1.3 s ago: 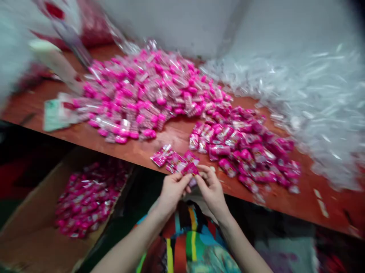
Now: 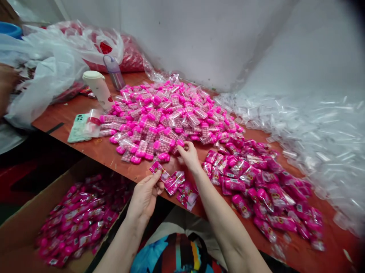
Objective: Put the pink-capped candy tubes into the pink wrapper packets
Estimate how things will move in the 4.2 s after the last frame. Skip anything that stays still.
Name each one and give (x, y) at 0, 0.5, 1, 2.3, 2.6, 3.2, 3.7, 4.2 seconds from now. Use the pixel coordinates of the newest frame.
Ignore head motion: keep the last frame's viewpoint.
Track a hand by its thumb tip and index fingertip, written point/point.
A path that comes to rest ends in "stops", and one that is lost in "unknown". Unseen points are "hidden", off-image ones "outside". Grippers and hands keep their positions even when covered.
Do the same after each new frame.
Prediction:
pink wrapper packet: (160, 171) (182, 173) (198, 183) (208, 187) (208, 186) (210, 188) (211, 194) (228, 187)
pink-capped candy tube: (179, 146) (205, 182) (210, 197) (213, 197) (213, 202) (211, 199) (210, 197) (228, 189)
left hand: (163, 172)/(161, 178) (183, 173)/(181, 176) (200, 180)/(197, 188) (214, 193)/(209, 204) (211, 193)/(208, 208) (216, 195)/(212, 208) (215, 200)/(212, 211) (209, 198)/(211, 209)
right hand: (178, 146)/(181, 145) (207, 175)/(204, 176) (213, 192)/(209, 189) (213, 202)/(215, 189) (214, 198)/(213, 191) (217, 202)/(210, 189) (214, 207)/(211, 189) (236, 196)/(231, 183)

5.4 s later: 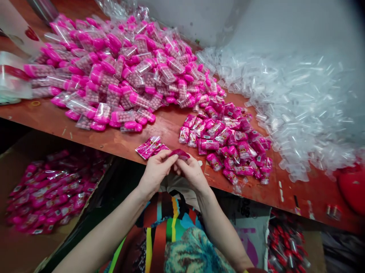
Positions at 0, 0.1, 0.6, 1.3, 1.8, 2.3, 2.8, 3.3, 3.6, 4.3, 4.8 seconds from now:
pink wrapper packet: (179, 155) (175, 153) (152, 143) (110, 130) (150, 139) (170, 144) (178, 147) (180, 148) (181, 145) stops
pink-capped candy tube: hidden hidden hidden hidden (170, 141) (188, 153) (196, 157) (196, 158) (190, 158) (188, 157) (186, 158)
left hand: (179, 156)/(176, 160) (174, 154)/(172, 160) (156, 143)/(153, 155) (111, 129)/(111, 134) (148, 137)/(145, 141) (168, 143)/(166, 146) (175, 142)/(174, 145) (179, 145)/(176, 149) (182, 146)/(183, 154) (190, 152)/(188, 163) (188, 154)/(185, 163)
right hand: (176, 159)/(176, 161) (176, 160)/(175, 156) (161, 145)/(159, 155) (121, 121)/(117, 110) (175, 139)/(168, 141) (192, 154)/(185, 148) (202, 159)/(192, 152) (194, 165)/(198, 150) (190, 167)/(194, 152) (193, 167)/(192, 157) (189, 166)/(192, 155)

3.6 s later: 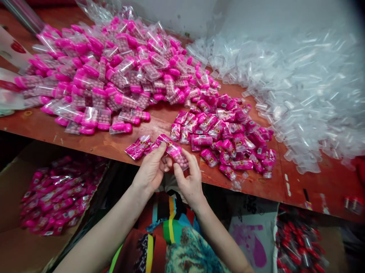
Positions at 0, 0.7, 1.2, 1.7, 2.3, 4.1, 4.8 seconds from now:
pink wrapper packet: (166, 143) (165, 140) (166, 143) (169, 154) (167, 149) hidden hidden
left hand: (166, 143)/(170, 152) (175, 149)/(174, 161) (174, 151)/(173, 161) (174, 150)/(175, 160) (177, 157)/(181, 164) (160, 162)/(162, 169) (156, 159)/(158, 163)
right hand: (177, 165)/(181, 149) (180, 164)/(180, 155) (177, 165)/(181, 152) (179, 164)/(178, 153) (178, 165)/(180, 153) (174, 149)/(173, 145) (169, 147)/(167, 150)

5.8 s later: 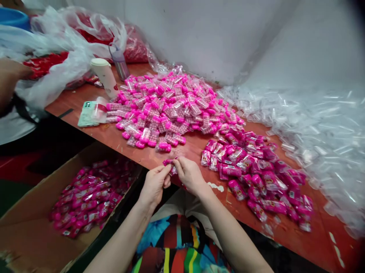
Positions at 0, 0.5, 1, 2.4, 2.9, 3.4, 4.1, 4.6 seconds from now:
pink wrapper packet: (170, 164) (146, 157) (174, 158) (203, 171) (202, 170) (205, 175) (206, 176) hidden
pink-capped candy tube: (164, 147) (161, 144) (186, 165) (206, 181) (202, 183) (204, 182) (204, 179) hidden
left hand: (173, 164)/(170, 175) (149, 157)/(144, 162) (175, 159)/(176, 161) (210, 177)/(207, 181) (207, 176)/(205, 187) (209, 181)/(209, 195) (208, 182)/(208, 195) (185, 169)/(186, 172)
right hand: (176, 160)/(175, 168) (162, 146)/(159, 142) (194, 163)/(186, 154) (208, 187)/(207, 179) (211, 184)/(208, 174) (213, 184)/(207, 172) (209, 185)/(208, 173) (195, 173)/(196, 171)

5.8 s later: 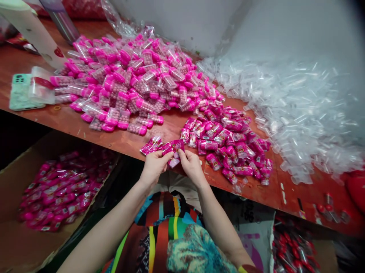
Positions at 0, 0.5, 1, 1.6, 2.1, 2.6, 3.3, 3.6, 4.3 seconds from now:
pink wrapper packet: (173, 149) (172, 151) (148, 144) (126, 141) (148, 143) (164, 146) (164, 144) stops
pink-capped candy tube: (155, 118) (155, 118) (155, 118) (156, 119) (161, 149) (175, 152) (174, 154) stops
left hand: (175, 152)/(169, 162) (172, 150)/(170, 160) (147, 141)/(150, 151) (128, 138)/(125, 145) (146, 141)/(145, 145) (161, 143)/(159, 149) (171, 147)/(170, 150) (173, 147)/(172, 159) (175, 148)/(174, 159)
right hand: (179, 150)/(179, 161) (176, 154)/(174, 151) (151, 145)/(154, 154) (156, 122)/(158, 122) (165, 148)/(164, 148) (181, 153)/(183, 152) (177, 158)/(181, 155) (178, 157)/(182, 155) (181, 159)/(180, 151)

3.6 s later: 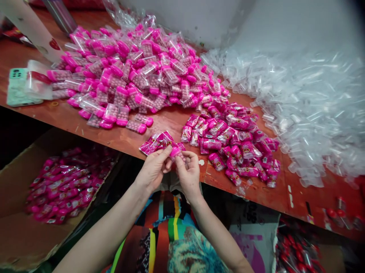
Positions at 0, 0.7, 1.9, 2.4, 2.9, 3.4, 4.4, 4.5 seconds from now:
pink wrapper packet: hidden hidden (177, 154) (177, 154) (164, 152) (132, 141) (152, 138) (161, 144)
pink-capped candy tube: (144, 120) (144, 120) (144, 120) (144, 120) (144, 120) (144, 120) (169, 150) (178, 151)
left hand: (172, 147)/(172, 159) (175, 148)/(174, 160) (174, 155)/(175, 156) (184, 158)/(181, 155) (169, 150)/(165, 160) (131, 140)/(131, 151) (154, 143)/(158, 145) (163, 147)/(165, 152)
right hand: (178, 158)/(183, 155) (181, 159)/(180, 151) (184, 152)/(184, 153) (181, 155)/(183, 156) (171, 151)/(171, 156) (143, 138)/(145, 146) (182, 137)/(174, 141) (199, 145)/(178, 148)

